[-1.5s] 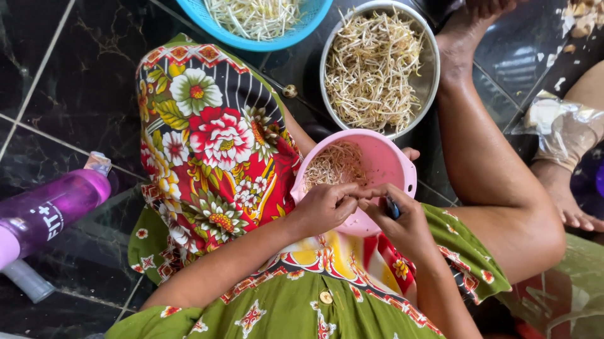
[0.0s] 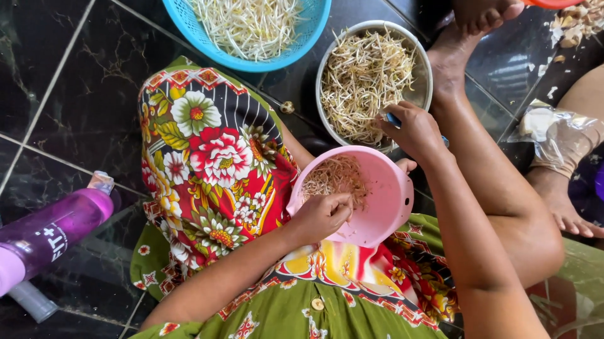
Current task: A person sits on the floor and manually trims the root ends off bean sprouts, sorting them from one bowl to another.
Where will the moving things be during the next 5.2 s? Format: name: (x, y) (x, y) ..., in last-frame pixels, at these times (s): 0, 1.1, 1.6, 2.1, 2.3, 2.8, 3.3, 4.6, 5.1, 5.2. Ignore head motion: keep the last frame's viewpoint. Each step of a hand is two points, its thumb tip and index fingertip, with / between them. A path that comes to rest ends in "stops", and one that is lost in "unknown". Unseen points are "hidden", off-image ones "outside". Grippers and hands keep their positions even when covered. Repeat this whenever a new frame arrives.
small blue-handled knife: (396, 121) (379, 115) (417, 101) (391, 92) (385, 80) (413, 74) (395, 103) (435, 99) (453, 119) (463, 127)
right hand: (381, 125)/(384, 116) (340, 123)/(346, 107) (391, 116)/(396, 99) (381, 89)/(381, 79) (373, 81)/(376, 72) (389, 82)/(392, 74) (383, 107)/(389, 105) (407, 90)/(411, 86) (431, 93)/(432, 91) (446, 101)/(442, 97)

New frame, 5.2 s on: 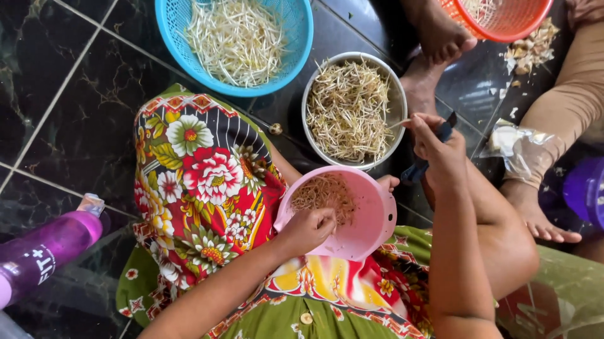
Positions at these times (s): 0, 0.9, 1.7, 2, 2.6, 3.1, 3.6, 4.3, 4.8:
small blue-handled knife: (433, 143) (373, 227) (362, 251) (362, 250) (367, 237) (370, 227) (366, 231) (356, 120) (373, 123)
bean sprout: (398, 124) (340, 215) (343, 220) (343, 219) (343, 222) (340, 222) hidden hidden hidden
right hand: (417, 120)/(413, 117) (342, 215)/(343, 203) (361, 225)/(346, 214) (359, 226)/(346, 216) (355, 223)/(348, 211) (353, 225)/(354, 209) (339, 234)/(339, 227) (334, 111)/(322, 76) (360, 129)/(356, 123)

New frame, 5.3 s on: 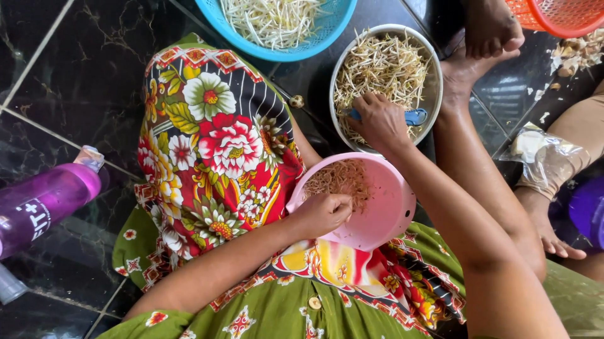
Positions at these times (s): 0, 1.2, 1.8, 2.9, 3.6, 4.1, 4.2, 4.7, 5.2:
small blue-handled knife: (392, 116) (402, 111) (444, 119) (442, 107) (423, 97) (409, 109) (411, 116) (412, 93) (465, 97)
right hand: (348, 121)/(359, 108) (370, 118)/(361, 114) (416, 116)/(413, 101) (411, 117)/(415, 104) (411, 98)/(412, 89) (399, 114)/(400, 105) (399, 120)/(396, 113) (401, 97)/(404, 87) (428, 93)/(434, 87)

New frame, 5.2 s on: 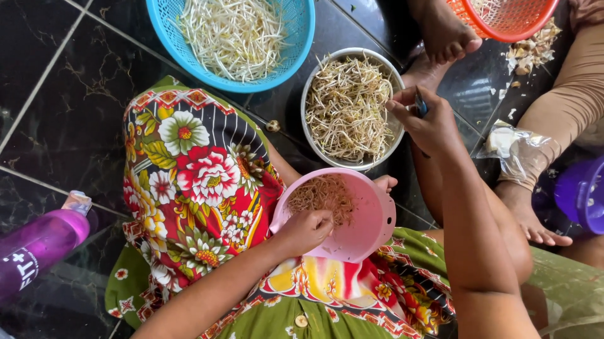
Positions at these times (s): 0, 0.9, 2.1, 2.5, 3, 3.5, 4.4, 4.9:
small blue-handled knife: (421, 106) (400, 114) (425, 159) (421, 221) (374, 237) (426, 216) (396, 236) (386, 243)
bean sprout: hidden hidden hidden hidden (339, 228) (346, 214) stops
right hand: (388, 106)/(392, 101) (375, 116)/(377, 111) (398, 142)/(394, 133) (388, 209)/(383, 201) (349, 223)/(346, 218) (394, 202)/(395, 204) (409, 213)/(377, 195) (369, 225)/(354, 213)

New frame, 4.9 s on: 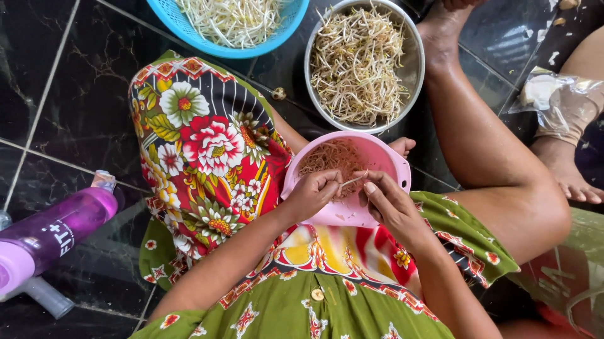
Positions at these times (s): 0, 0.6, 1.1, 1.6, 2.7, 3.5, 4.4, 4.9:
small blue-handled knife: (390, 205) (379, 214) (425, 192) (384, 195) (380, 197) (391, 42) (373, 107) (372, 105)
right hand: (372, 188)/(356, 176) (374, 187)/(362, 174) (424, 163)/(408, 134) (373, 205)/(371, 200) (352, 204)/(350, 198) (344, 48)/(336, 6) (351, 111)/(350, 98) (344, 109)/(339, 97)

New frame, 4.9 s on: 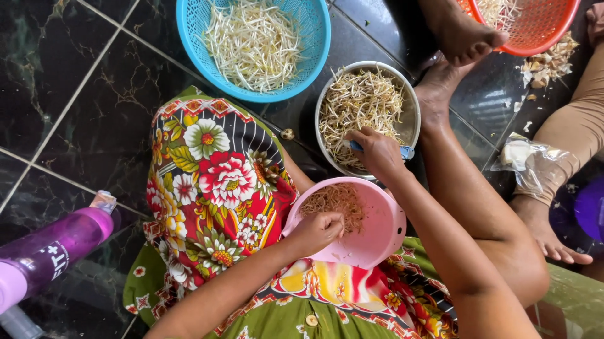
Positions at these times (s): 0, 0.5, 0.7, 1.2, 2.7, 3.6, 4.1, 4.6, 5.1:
small blue-handled knife: (379, 149) (378, 147) (387, 149) (409, 139) (371, 226) (368, 262) (372, 271) (373, 268) (380, 244)
bean sprout: hidden hidden hidden hidden hidden (359, 225) (354, 225) (351, 231) (346, 231)
right hand: (353, 149)/(350, 138) (354, 152)/(348, 140) (357, 153)/(353, 144) (377, 149)/(384, 129) (359, 236)/(358, 228) (369, 238)/(355, 226) (365, 234)/(354, 221) (366, 234)/(357, 224) (362, 245)/(366, 240)

